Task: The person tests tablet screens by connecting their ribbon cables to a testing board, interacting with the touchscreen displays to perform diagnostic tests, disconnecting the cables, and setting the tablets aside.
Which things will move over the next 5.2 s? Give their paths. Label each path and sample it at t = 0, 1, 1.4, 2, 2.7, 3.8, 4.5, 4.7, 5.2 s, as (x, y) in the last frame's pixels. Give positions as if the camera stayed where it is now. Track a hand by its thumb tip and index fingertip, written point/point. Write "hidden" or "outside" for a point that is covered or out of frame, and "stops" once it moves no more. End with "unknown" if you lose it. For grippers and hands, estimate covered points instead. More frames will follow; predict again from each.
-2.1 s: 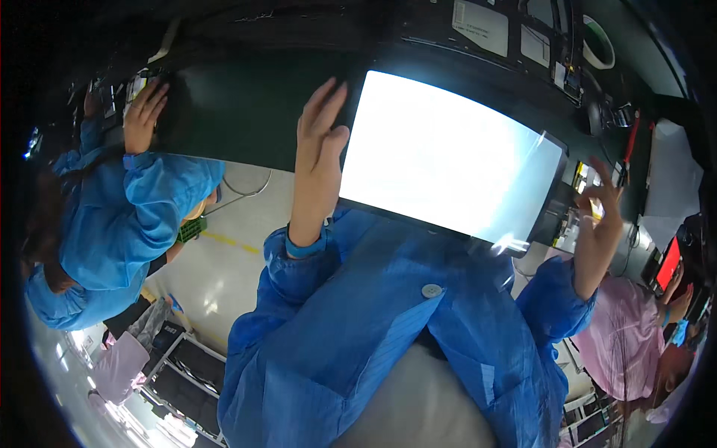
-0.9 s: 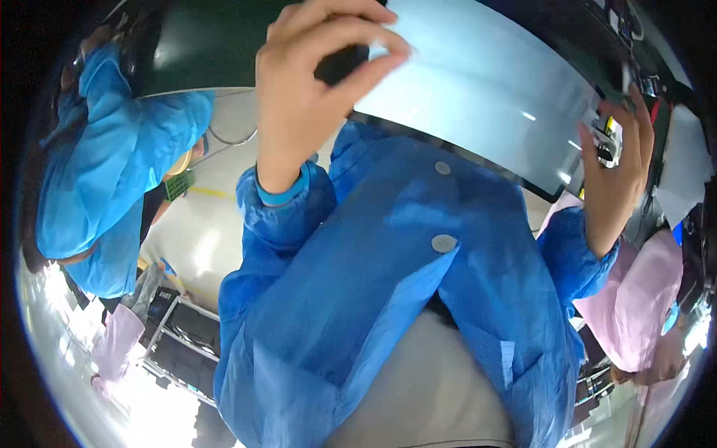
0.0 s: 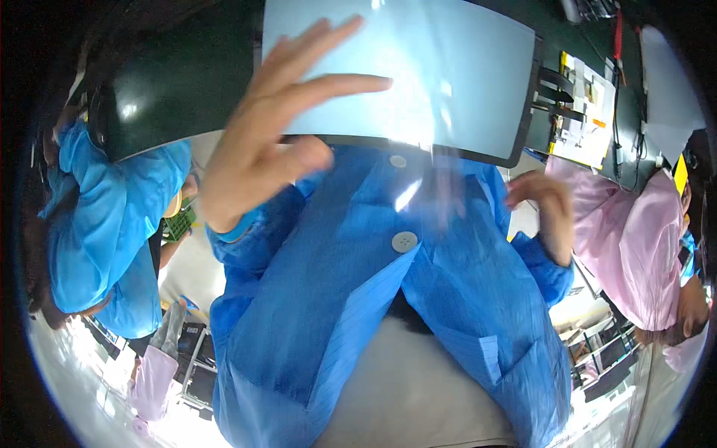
tablet screen assembly: (403, 73) (403, 73) (403, 73) (403, 73) (405, 90) (384, 91) (380, 90) (381, 91) (399, 84)
light gray USB cable: hidden (569, 84) (655, 164) (535, 113) (540, 111) (518, 137) stops
left hand: (354, 161)/(364, 80) (521, 54)/(546, 12) (270, 43)/(252, 10) (444, 137)/(466, 115) (346, 121)/(259, 34) (282, 55)/(244, 9) (509, 116)/(535, 52) (515, 111)/(537, 49) (526, 114)/(547, 49)
right hand: (536, 191)/(514, 183) (563, 130)/(548, 99) (636, 145)/(633, 135) (547, 130)/(558, 120) (551, 126)/(556, 113) (529, 149)/(538, 139) (526, 152)/(534, 143) (530, 154)/(538, 145) (539, 155)/(540, 139)

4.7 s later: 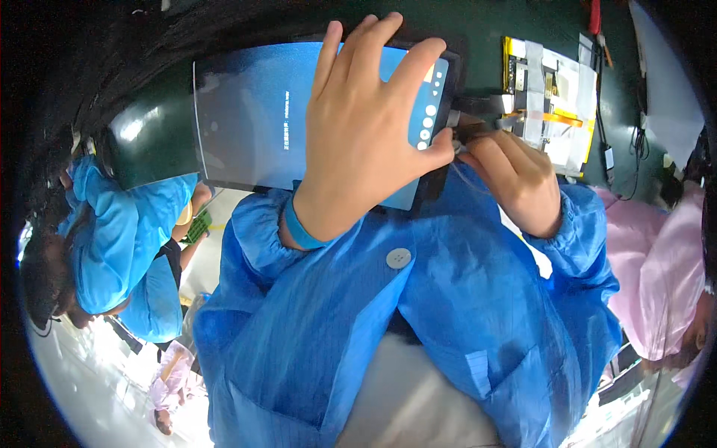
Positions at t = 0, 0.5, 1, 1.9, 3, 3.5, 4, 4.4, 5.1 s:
tablet screen assembly: (314, 121) (326, 114) (327, 113) (312, 118) (312, 120) (313, 118) (319, 121) (323, 129) (314, 120)
light gray USB cable: (459, 149) (460, 151) (479, 171) (451, 153) (449, 150) (451, 151) (452, 151) (454, 152) (479, 214)
left hand: (437, 125)/(444, 49) (441, 130)/(450, 46) (437, 115)/(436, 17) (209, 127)/(193, 74) (437, 146)/(417, 34) (432, 151)/(422, 42) (448, 124)/(412, 48) (451, 163)/(425, 45) (397, 218)/(440, 136)
right hand: (474, 168)/(479, 157) (483, 169)/(480, 152) (481, 182)/(496, 170) (467, 167)/(474, 156) (468, 164)/(469, 145) (472, 167)/(471, 152) (478, 167)/(472, 154) (481, 160)/(471, 146) (552, 209)/(539, 208)

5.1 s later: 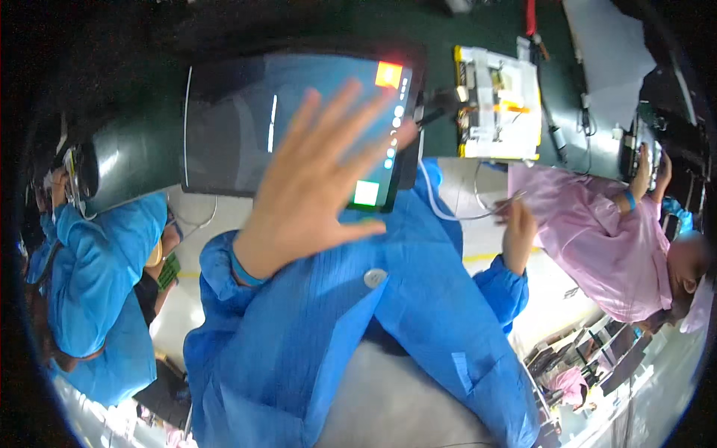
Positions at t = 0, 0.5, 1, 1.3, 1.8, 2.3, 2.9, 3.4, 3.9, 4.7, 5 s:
black adapter cable with gray plug: (555, 123) (559, 97) (575, 127) (585, 81) (586, 89) (428, 134) (426, 144) (422, 140) (454, 128) (434, 127) (423, 132)
left hand: (375, 212)/(410, 122) (383, 210)/(393, 191) (270, 209)/(271, 195) (274, 205)/(281, 186) (272, 219)/(275, 186) (171, 117)/(174, 82) (185, 115)/(185, 79) (172, 143)/(169, 99) (183, 162)/(171, 129) (410, 133)/(392, 47) (429, 126)/(425, 26)
right hand: (516, 202)/(503, 206) (554, 89)/(564, 91) (577, 87)/(569, 83) (586, 83)/(579, 70) (588, 86)/(574, 69) (439, 143)/(455, 137) (444, 151)/(452, 143) (448, 159)/(461, 143) outside (445, 141)/(452, 129) (447, 143)/(444, 129)

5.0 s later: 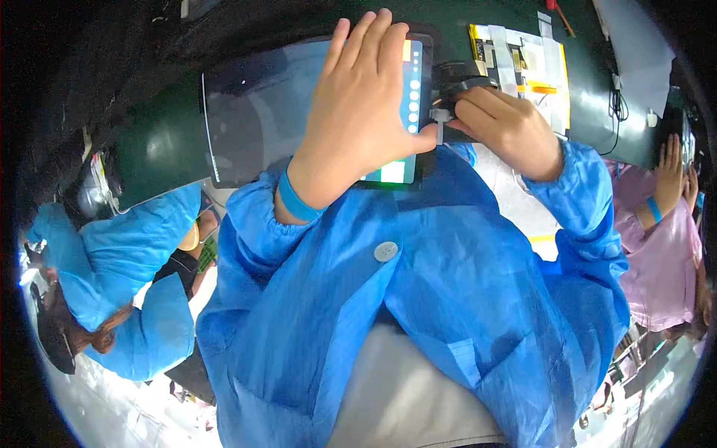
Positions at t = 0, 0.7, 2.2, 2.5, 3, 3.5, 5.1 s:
tablet screen assembly: (310, 112) (301, 117) (292, 117) (182, 178) (182, 178) (182, 178) (296, 115)
black adapter cable with gray plug: (443, 115) (490, 119) (441, 117) (477, 124) (477, 124) (477, 124) (434, 120)
left hand: (443, 111)/(420, 1) (411, 107)/(376, 6) (203, 155)/(195, 94) (115, 330)/(55, 217) unknown
right hand: (467, 128)/(462, 112) (488, 135)/(492, 136) (455, 134)/(467, 126) outside outside outside (467, 135)/(458, 117)

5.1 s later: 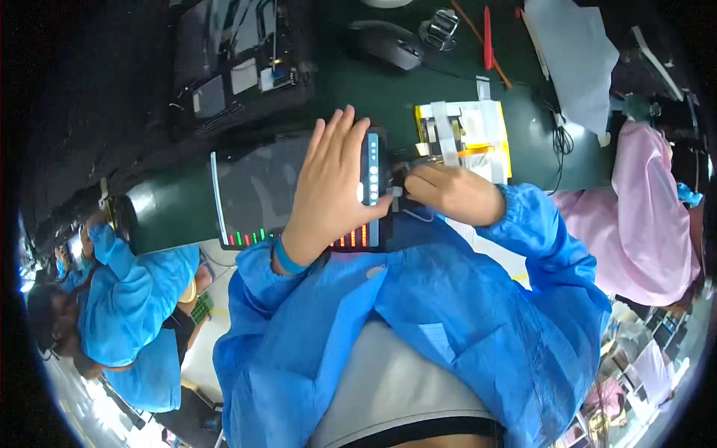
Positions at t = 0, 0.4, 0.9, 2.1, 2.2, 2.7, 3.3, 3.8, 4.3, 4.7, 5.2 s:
tablet screen assembly: (295, 193) (296, 191) (311, 184) (311, 184) (311, 184) (311, 184) (311, 184) (294, 189) (238, 235) (222, 202) (277, 210)
black adapter cable with gray plug: (398, 192) (397, 195) (520, 120) (537, 156) stops
left hand: (380, 193)/(369, 121) (380, 195)/(369, 122) (386, 223)/(389, 160) (432, 178)/(437, 147) (440, 156)/(440, 152) (439, 159)/(440, 157) (399, 150)/(422, 103) (334, 259)/(327, 198) (239, 256)/(229, 251) (199, 216)/(179, 158) (296, 163)/(308, 111)
right hand: (423, 201)/(415, 188) (424, 201)/(417, 188) (514, 137)/(516, 128) (476, 152)/(464, 144) (474, 172)/(459, 160) (466, 178)/(453, 164) (476, 178)/(455, 163) (410, 218)/(391, 189) (407, 234)/(385, 206) (405, 200)/(406, 162) (361, 200)/(348, 153)

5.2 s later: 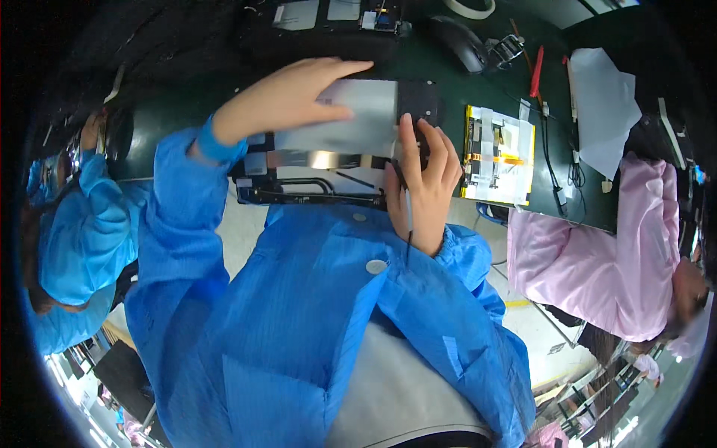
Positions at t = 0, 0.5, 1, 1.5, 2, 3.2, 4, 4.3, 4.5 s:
tablet screen assembly: (334, 143) (282, 126) (158, 79) (158, 79) (158, 79) (332, 95) outside outside outside
red pen: (537, 72) (537, 72) hidden hidden hidden (472, 192) (685, 122) hidden outside
left hand: (342, 115)/(370, 70) (218, 199)/(181, 113) (200, 126)/(167, 35) (180, 153)/(170, 63) (173, 213)/(169, 90) (269, 120)/(264, 78) (215, 134)/(258, 38) (219, 105)/(253, 49) (223, 94)/(263, 57)
right hand: (395, 172)/(407, 119) (373, 170)/(389, 116) (557, 67)/(545, 48) (528, 151)/(527, 155) (396, 194)/(405, 199) (474, 153)/(485, 132) (665, 90)/(661, 77) unknown

